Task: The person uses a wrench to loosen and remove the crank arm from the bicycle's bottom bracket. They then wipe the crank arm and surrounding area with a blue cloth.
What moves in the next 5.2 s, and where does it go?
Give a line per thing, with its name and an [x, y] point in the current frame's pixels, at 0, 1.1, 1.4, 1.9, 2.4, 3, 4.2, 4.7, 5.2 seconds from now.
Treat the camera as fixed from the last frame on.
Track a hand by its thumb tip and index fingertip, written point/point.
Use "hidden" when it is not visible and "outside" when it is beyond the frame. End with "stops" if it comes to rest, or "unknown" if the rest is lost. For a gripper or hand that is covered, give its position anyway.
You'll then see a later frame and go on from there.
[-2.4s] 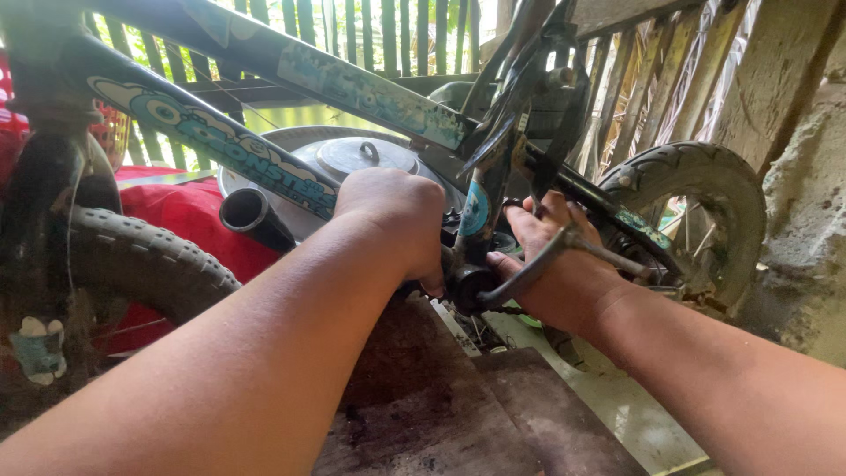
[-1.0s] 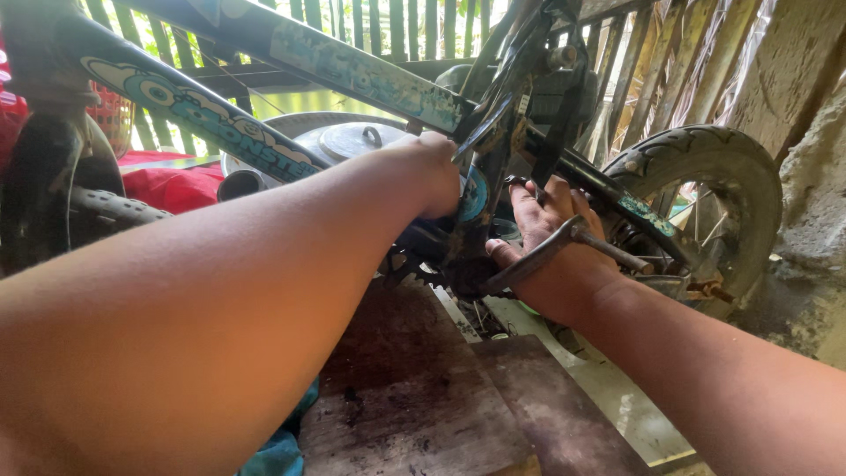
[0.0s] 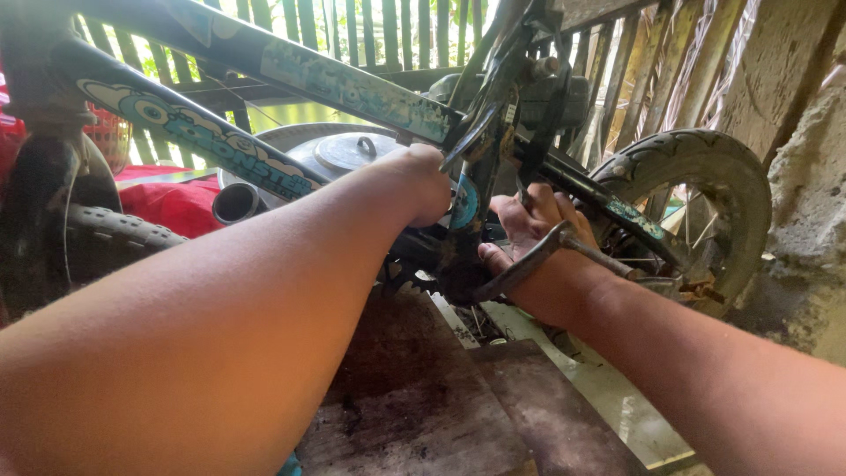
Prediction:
left hand: [425, 204]/[429, 192] [437, 210]/[412, 202] [401, 210]/[412, 205] [409, 211]/[413, 202] [405, 206]/[414, 186] [444, 228]/[452, 194] [389, 255]/[393, 251] [393, 255]/[396, 256] [377, 227]/[401, 241]
right hand: [485, 251]/[496, 193] [468, 204]/[466, 199] [462, 201]/[470, 198] [458, 207]/[475, 217] [461, 205]/[480, 225] [455, 226]/[463, 222] [454, 217]/[465, 214] [460, 217]/[473, 218] [477, 202]/[461, 194]

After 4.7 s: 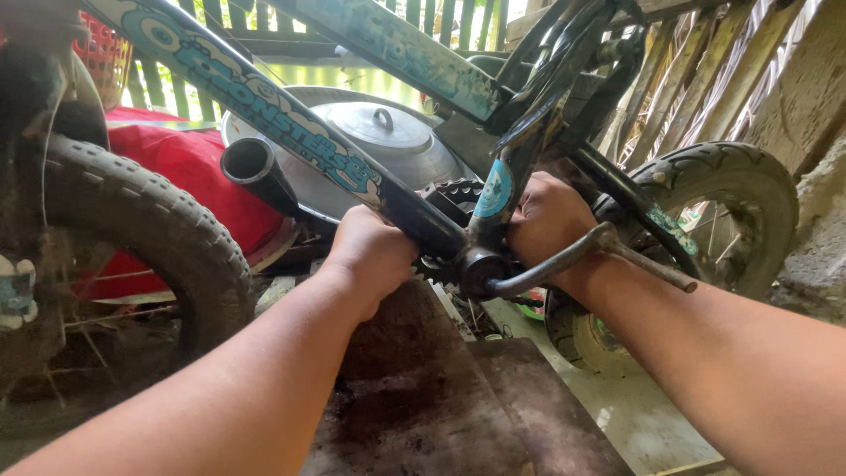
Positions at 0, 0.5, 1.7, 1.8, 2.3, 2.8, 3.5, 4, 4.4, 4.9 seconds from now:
left hand: [418, 239]/[420, 240] [402, 207]/[422, 225] [403, 202]/[420, 209] [408, 205]/[416, 208] [408, 201]/[418, 210] [406, 197]/[418, 204] [398, 242]/[407, 229] [403, 213]/[412, 212] [414, 213]/[416, 219] [408, 217]/[415, 219]
right hand: [493, 208]/[505, 211] [513, 195]/[496, 184] [498, 205]/[498, 204] [496, 208]/[497, 206] [505, 199]/[499, 192] [489, 213]/[500, 218] [492, 214]/[497, 199] [493, 227]/[488, 195] [507, 217]/[481, 181] [513, 250]/[521, 252]

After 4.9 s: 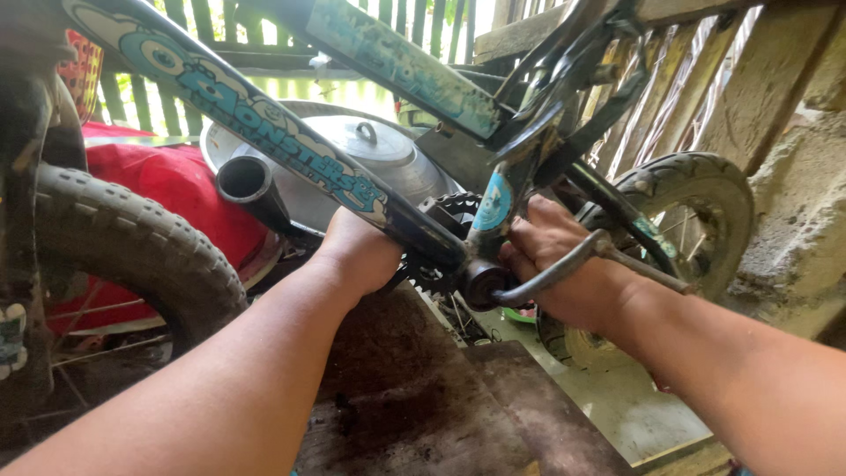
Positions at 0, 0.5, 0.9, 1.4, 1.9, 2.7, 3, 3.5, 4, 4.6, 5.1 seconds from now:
black and teal child's bicycle: [481, 201] [478, 197] [484, 199] [446, 185] [442, 186] [438, 185] [439, 188] [435, 194] [431, 190] [439, 196] [438, 192]
bent metal crank arm: [566, 266] [554, 263] [553, 287] hidden hidden hidden hidden hidden hidden hidden hidden
left hand: [405, 226]/[411, 227] [410, 223]/[415, 225] [409, 222]/[416, 231] [387, 258]/[394, 246] [351, 255]/[353, 251] [211, 178]/[167, 103] [251, 137]/[212, 123] [229, 64]/[233, 63] [199, 44]/[222, 59] [183, 48]/[207, 67] [184, 55]/[208, 73]
right hand: [509, 255]/[516, 256] [559, 308]/[556, 288] [530, 289]/[520, 266] [461, 250]/[453, 183] [435, 291]/[473, 228] [437, 292]/[471, 241] [434, 293]/[466, 237] [441, 283]/[459, 254] [437, 298]/[459, 277] [442, 309]/[459, 275] [439, 302]/[455, 270]

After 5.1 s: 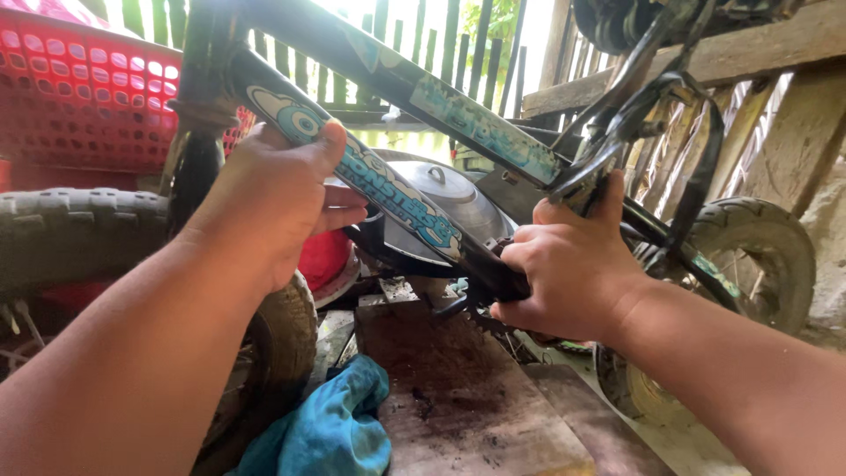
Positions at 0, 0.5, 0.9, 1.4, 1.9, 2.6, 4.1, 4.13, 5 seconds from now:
left hand: [337, 124]/[343, 133] [343, 180]/[352, 183] [436, 286]/[445, 279] [477, 273]/[484, 276] [475, 279]/[484, 278] [474, 271]/[472, 269] [459, 337]/[464, 328] [461, 336]/[466, 327] [476, 346]/[481, 319]

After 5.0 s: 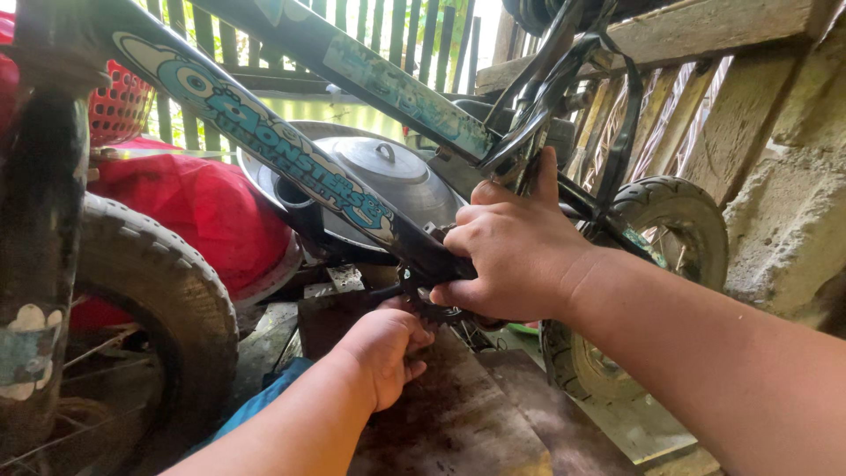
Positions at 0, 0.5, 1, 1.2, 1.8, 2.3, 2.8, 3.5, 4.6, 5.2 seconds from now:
left hand: [423, 334]/[428, 305] [412, 312]/[413, 285] [423, 307]/[415, 286] [415, 296]/[418, 283] [401, 289]/[408, 285] [408, 292]/[409, 282] [414, 299]/[416, 287] [414, 285]/[416, 272] [412, 283]/[416, 273] [411, 280]/[402, 270]
right hand: [432, 299]/[451, 260] [434, 300]/[446, 256] [431, 300]/[449, 255] [429, 301]/[447, 253] [431, 303]/[449, 257] [439, 303]/[454, 263] [446, 303]/[458, 261] stops

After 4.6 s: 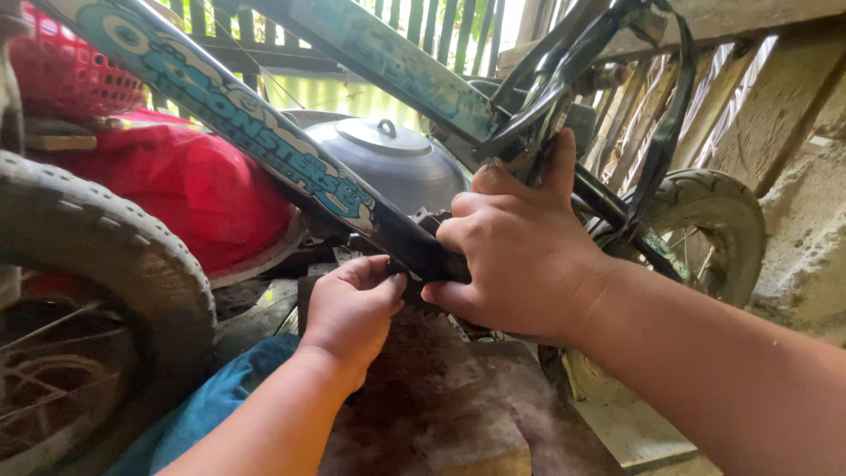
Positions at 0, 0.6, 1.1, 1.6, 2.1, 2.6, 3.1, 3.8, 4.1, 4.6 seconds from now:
black socket-ended tube with curved bar: [320, 222] hidden hidden hidden hidden [297, 137] [293, 166] [286, 158] [280, 146] [265, 125]
left hand: [403, 275]/[408, 264] [400, 271]/[393, 260] [403, 270]/[400, 260] [402, 269]/[403, 253] [398, 268]/[401, 254] [393, 271]/[393, 249] [303, 162]/[268, 157] [282, 127]/[253, 125] [273, 120]/[247, 118] [264, 109]/[240, 110]
right hand: [433, 302]/[455, 255] [429, 300]/[443, 252] [438, 303]/[455, 260] [442, 306]/[455, 261] [442, 303]/[456, 261] [444, 303]/[458, 265] [441, 298]/[466, 268] stops

